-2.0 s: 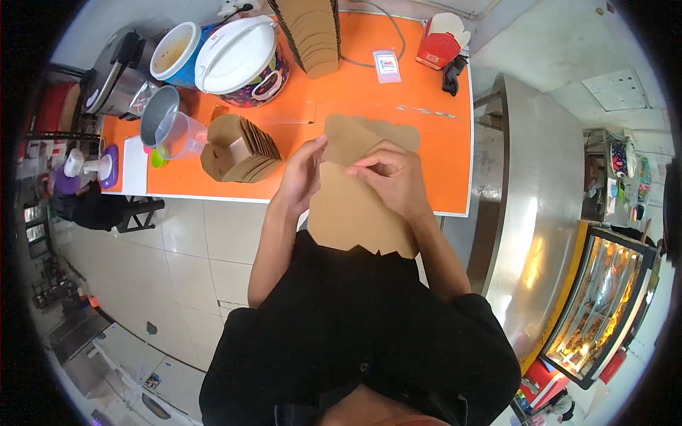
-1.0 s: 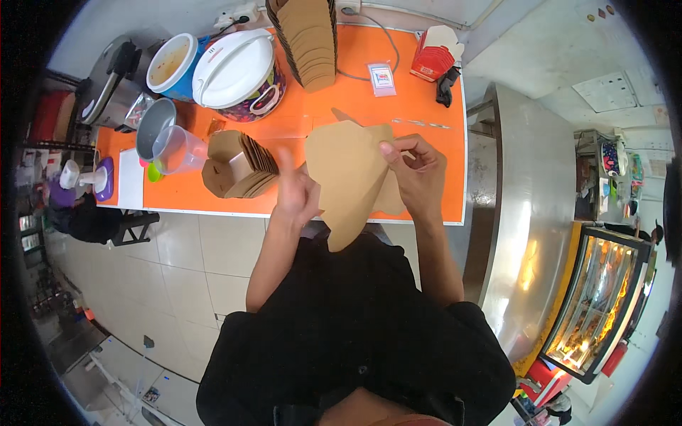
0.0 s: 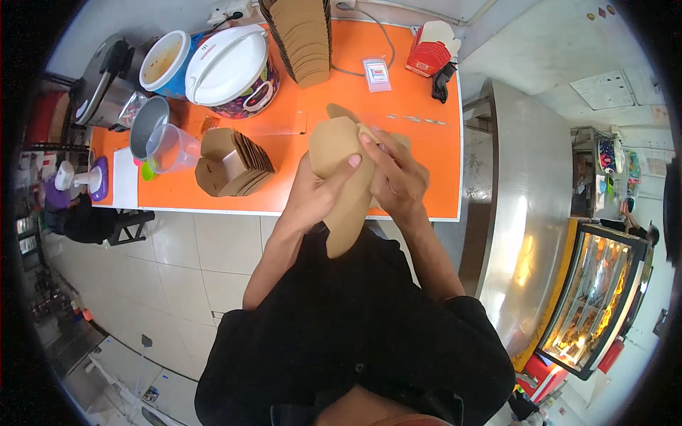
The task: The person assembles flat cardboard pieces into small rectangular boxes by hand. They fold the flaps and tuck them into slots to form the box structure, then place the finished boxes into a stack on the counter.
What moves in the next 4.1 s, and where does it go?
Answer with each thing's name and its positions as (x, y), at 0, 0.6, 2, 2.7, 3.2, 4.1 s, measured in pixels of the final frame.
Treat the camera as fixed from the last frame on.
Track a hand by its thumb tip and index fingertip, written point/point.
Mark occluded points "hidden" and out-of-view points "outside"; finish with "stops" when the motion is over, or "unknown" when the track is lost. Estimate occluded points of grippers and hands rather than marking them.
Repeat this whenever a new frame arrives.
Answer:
brown cardboard food box: (346, 176) (345, 169) (350, 142) (341, 131) (338, 137) (370, 147)
left hand: (356, 155)/(357, 144) (360, 191)/(358, 153) (330, 148)/(347, 146) (356, 158)/(357, 143) (359, 168)/(358, 149) (353, 183)/(358, 143)
right hand: (373, 153)/(364, 138) (368, 154)/(373, 142) (354, 175)/(353, 160) (361, 148)/(368, 149) (355, 155)/(379, 141) (379, 139)/(398, 103)

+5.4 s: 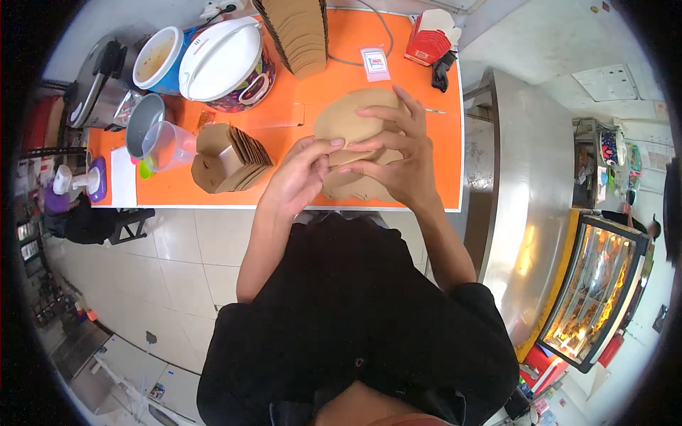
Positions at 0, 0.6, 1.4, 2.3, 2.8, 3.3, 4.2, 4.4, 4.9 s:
brown cardboard food box: (355, 130) (343, 129) (335, 148) (343, 149) (333, 145) (339, 148) (326, 122) (320, 126) (321, 136)
left hand: (335, 139)/(344, 143) (333, 136)/(341, 154) (352, 155)/(355, 134) (358, 172)/(361, 154) (331, 126)/(341, 122) (331, 134)/(338, 132) (339, 142)/(349, 133) (332, 147)/(341, 135) (339, 163)/(343, 145)
right hand: (352, 166)/(354, 146) (371, 156)/(365, 150) (380, 152)/(360, 137) (371, 143)/(382, 134) (343, 187)/(349, 151) (347, 186)/(340, 164) (351, 139)/(360, 140) (345, 141)/(358, 141) (341, 144)/(364, 134)

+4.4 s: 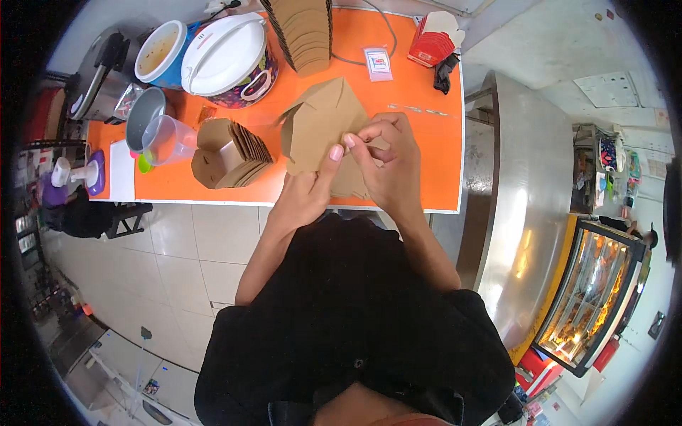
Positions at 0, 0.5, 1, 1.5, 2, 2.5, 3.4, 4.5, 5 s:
brown cardboard food box: (323, 124) (324, 133) (311, 132) (304, 153) (201, 160) (217, 134) (213, 133) (226, 134) (227, 141)
left hand: (335, 145)/(344, 134) (342, 161)/(346, 144) (342, 158)/(341, 137) (308, 195)/(262, 152) (208, 182)/(157, 143) (226, 155)/(182, 139) (219, 153)/(176, 138) (247, 175)/(205, 140) (236, 175)/(198, 139)
right hand: (348, 139)/(361, 140) (344, 143)/(367, 133) (345, 146)/(365, 131) (317, 191)/(321, 104) (237, 195)/(209, 122) (237, 155)/(225, 106) (231, 150)/(225, 98) (238, 149)/(229, 104) (242, 164)/(229, 110)

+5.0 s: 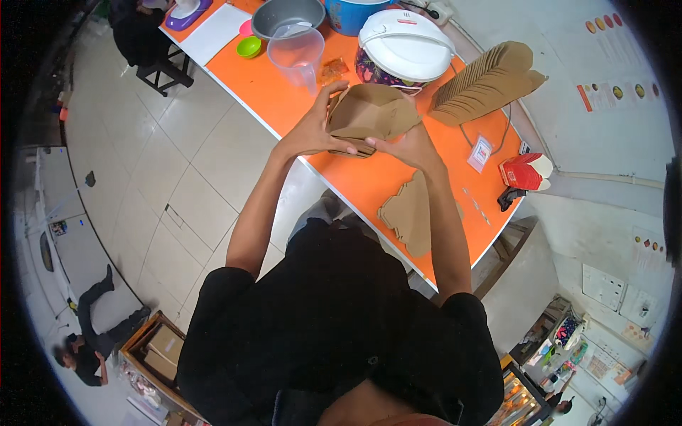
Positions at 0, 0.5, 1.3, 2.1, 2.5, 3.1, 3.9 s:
brown cardboard food box: (372, 114) (368, 110) (354, 119) (361, 125) stops
left hand: (359, 146)/(346, 85) (364, 112)/(344, 87) (334, 119)/(332, 103) (349, 163)/(348, 105) (343, 169)/(337, 100) (341, 157)/(347, 123) (344, 160)/(342, 102)
right hand: (368, 142)/(390, 93) (392, 118)/(389, 98) (375, 118)/(376, 91) (364, 155)/(374, 109) (360, 157)/(394, 98) (366, 156)/(373, 118) (362, 157)/(377, 106)

